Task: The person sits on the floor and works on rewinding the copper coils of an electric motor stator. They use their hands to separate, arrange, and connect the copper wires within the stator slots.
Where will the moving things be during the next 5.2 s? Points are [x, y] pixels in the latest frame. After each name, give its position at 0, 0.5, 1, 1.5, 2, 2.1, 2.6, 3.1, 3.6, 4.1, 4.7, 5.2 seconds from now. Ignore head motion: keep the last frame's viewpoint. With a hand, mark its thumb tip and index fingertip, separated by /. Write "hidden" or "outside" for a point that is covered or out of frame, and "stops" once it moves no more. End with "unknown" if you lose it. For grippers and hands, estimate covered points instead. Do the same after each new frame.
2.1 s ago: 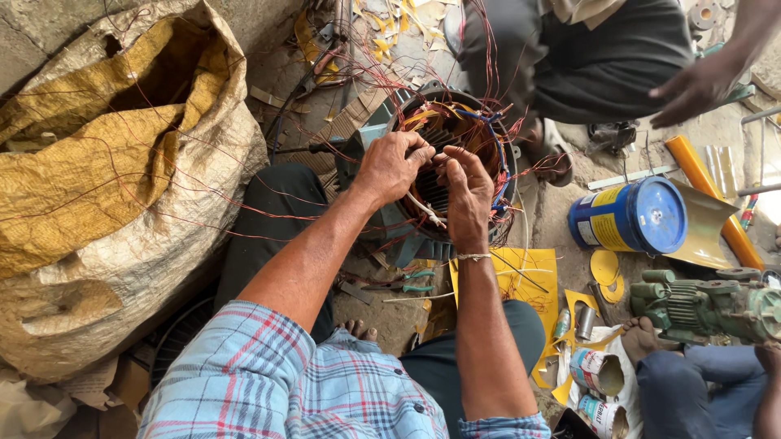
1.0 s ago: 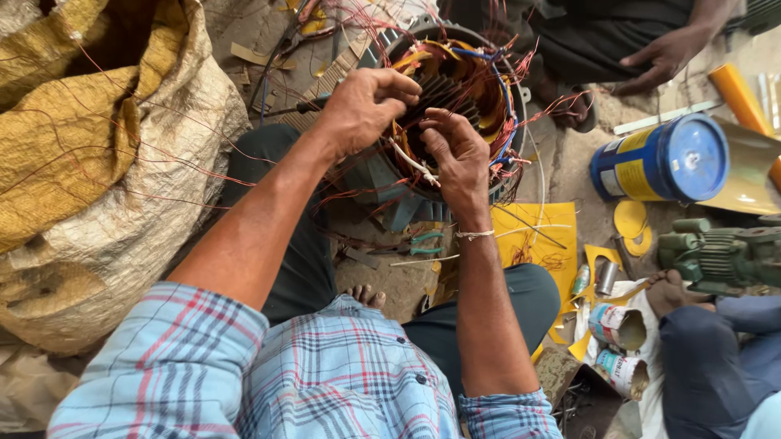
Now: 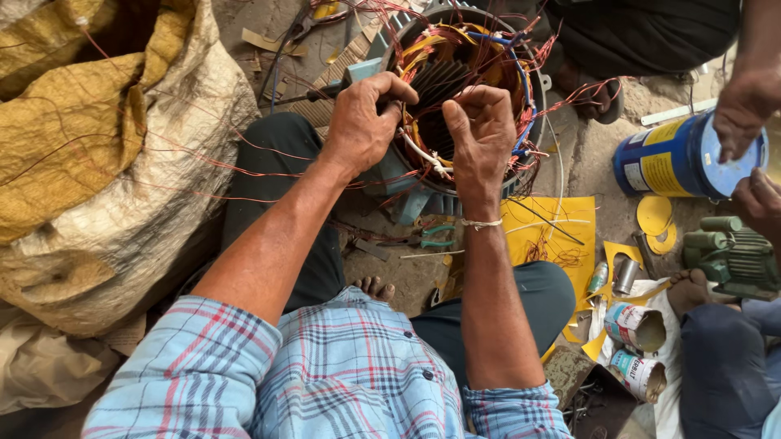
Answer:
bundle of copper lead wires: [437, 106] [433, 129] [447, 109] [419, 112] [430, 109] [432, 108] [436, 103] [438, 98] [439, 98] [442, 95] [445, 94] [437, 100]
twisted copper wire with curled end: hidden hidden hidden hidden [346, 28] [349, 28] [347, 49] [343, 46] [347, 43] [343, 41] [346, 38] [349, 38]
left hand: [400, 105]/[413, 100] [399, 107]/[414, 103] [412, 104]/[410, 106] [392, 80]/[398, 79] [383, 74]/[394, 71] [380, 72]/[393, 71] [419, 102]/[420, 77] [414, 81]/[407, 85] [412, 82]/[407, 85] [405, 74]/[406, 73] [407, 82]/[408, 71] [424, 95]/[422, 80]
right hand: [448, 106]/[466, 98] [443, 139]/[449, 133] [475, 83]/[474, 77] [434, 118]/[439, 89] [451, 103]/[451, 100] [451, 102]/[451, 98] [450, 101]/[447, 94] [449, 96]/[444, 91] [451, 95]/[445, 87] [454, 94]/[450, 90] [458, 96]/[455, 91] [455, 100]/[455, 95]

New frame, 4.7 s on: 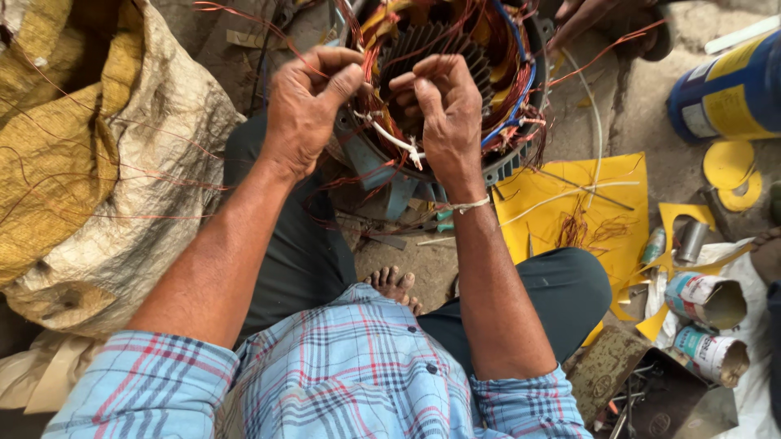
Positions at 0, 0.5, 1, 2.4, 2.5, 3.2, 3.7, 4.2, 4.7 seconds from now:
bundle of copper lead wires: [409, 77] [401, 85] [401, 86] [433, 72] [436, 68] outside outside outside outside
twisted copper wire with curled end: [288, 41] [296, 40] [300, 57] hidden hidden hidden hidden hidden [306, 173]
left hand: [361, 74]/[362, 61] [383, 83]/[383, 67] [393, 85]/[378, 101] [419, 87]/[405, 96] [429, 77]/[417, 83] [429, 152]/[415, 153] [419, 156]/[407, 155] [399, 168]/[386, 173] [345, 130]/[349, 145]
right hand: [422, 77]/[419, 72] [421, 82]/[421, 76] [421, 86]/[421, 80] [424, 90]/[420, 82] [421, 94]/[415, 81] outside outside outside outside

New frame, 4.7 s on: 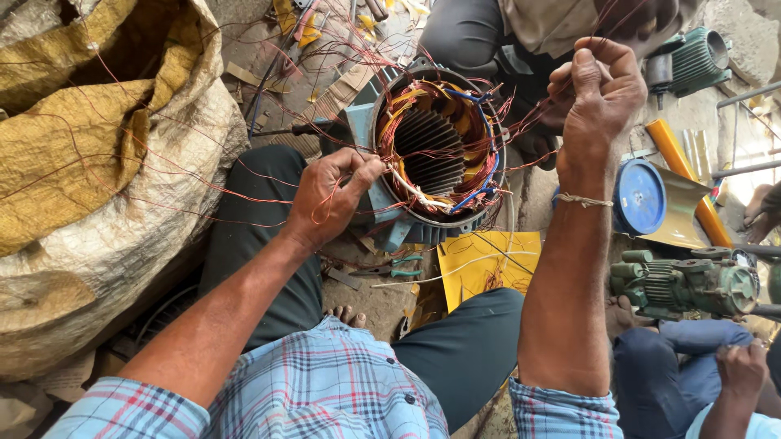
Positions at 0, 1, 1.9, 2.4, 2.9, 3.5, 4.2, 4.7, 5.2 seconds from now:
bundle of copper lead wires: [547, 102] [597, 79] [450, 137] [437, 141] [402, 154] [428, 157] [424, 147] [455, 147] [469, 141]
twisted copper wire with curled end: [332, 195] hidden [330, 125] [337, 152] [359, 151] hidden hidden hidden hidden
left hand: [382, 165]/[375, 178] [400, 182]/[384, 178] [384, 113]/[382, 117] [398, 132]/[389, 135] [378, 161]/[379, 129] [386, 167]/[390, 138] [406, 172]/[406, 150] [412, 173]/[405, 160] [415, 168]/[400, 161]
right hand: [579, 47]/[581, 43] outside [433, 140]/[440, 119] [423, 133]/[423, 161] [402, 161]/[402, 142] [430, 155]/[428, 151] [437, 149]/[434, 144] [494, 131]/[498, 122] [522, 109]/[512, 110]

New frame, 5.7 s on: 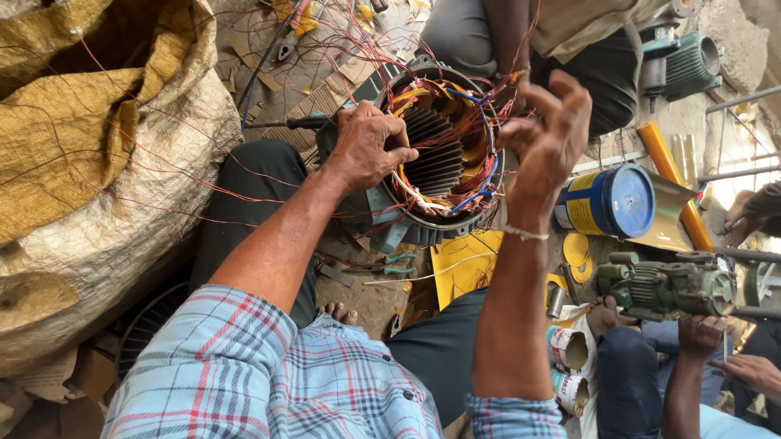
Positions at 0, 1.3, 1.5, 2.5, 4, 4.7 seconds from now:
bundle of copper lead wires: [476, 132] [403, 146] [405, 146] [412, 145] [419, 141] [436, 138]
left hand: [416, 161]/[404, 156] [395, 135]/[414, 106] [395, 140]/[416, 109] [410, 127]/[413, 120] [414, 144]/[421, 134] [419, 152]/[424, 139]
right hand: [569, 100]/[544, 88] [402, 154]/[405, 151] [402, 152]/[404, 153] [420, 154]/[417, 144] [420, 154]/[416, 147] [452, 143]/[458, 122]

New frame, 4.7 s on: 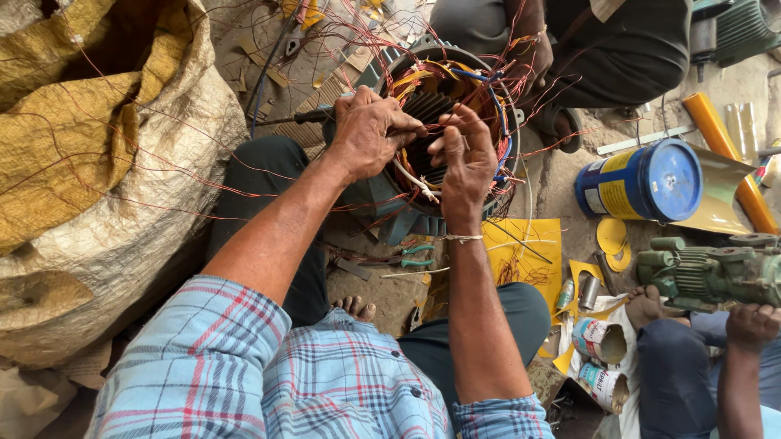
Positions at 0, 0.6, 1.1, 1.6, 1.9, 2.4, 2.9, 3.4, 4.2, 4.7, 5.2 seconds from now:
bundle of copper lead wires: [433, 126] [428, 128] [434, 128] [435, 125] [445, 122] [450, 114] [442, 118] [439, 116] [417, 117] [415, 118] [443, 124]
left hand: [417, 142]/[422, 128] [415, 147]/[422, 132] [411, 139]/[419, 124] [381, 145]/[390, 100] [384, 154]/[397, 105] [384, 152]/[399, 104] [385, 137]/[396, 102] [408, 110]/[411, 90] [409, 114]/[407, 105] [410, 131]/[410, 113] [400, 100]/[408, 104]
right hand: [449, 130]/[455, 107] [451, 123]/[453, 115] [456, 129]/[452, 121] [453, 127]/[448, 118] [468, 119]/[461, 111] [473, 116]/[467, 107] [475, 115]/[467, 105] [474, 115]/[465, 105] [435, 127]/[432, 115] [431, 130]/[422, 117] [471, 126]/[458, 116]

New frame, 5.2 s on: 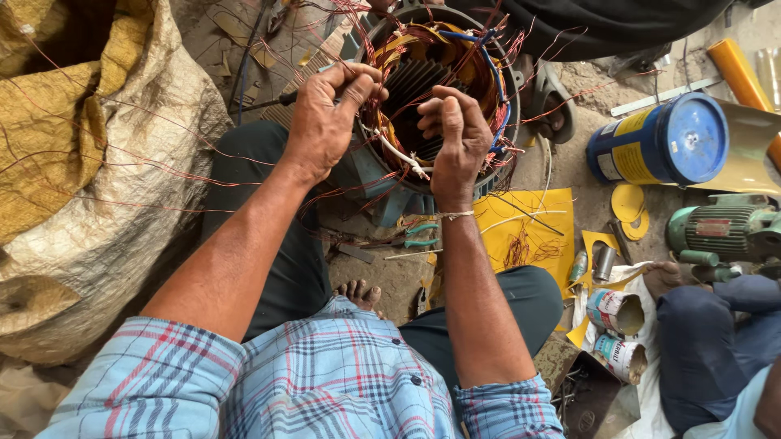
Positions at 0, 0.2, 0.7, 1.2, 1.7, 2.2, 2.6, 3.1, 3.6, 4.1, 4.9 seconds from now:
bundle of copper lead wires: [421, 100] [426, 99] [438, 98] [381, 110] [379, 93] [402, 22] outside outside outside outside outside
twisted copper wire with curled end: [336, 61] [307, 86] [268, 104] hidden hidden hidden hidden hidden hidden hidden hidden
left hand: [370, 77]/[381, 80] [350, 58]/[374, 83] [239, 70]/[286, 94] [290, 73]/[306, 66] [370, 73]/[374, 58] [387, 12]/outside [457, 27]/outside outside [468, 2]/outside outside [450, 24]/outside
right hand: [452, 100]/[438, 90] [457, 100]/[444, 90] [461, 101]/[468, 85] [413, 99]/[414, 73] [387, 118]/[376, 98] [421, 3]/[418, 17] outside unknown

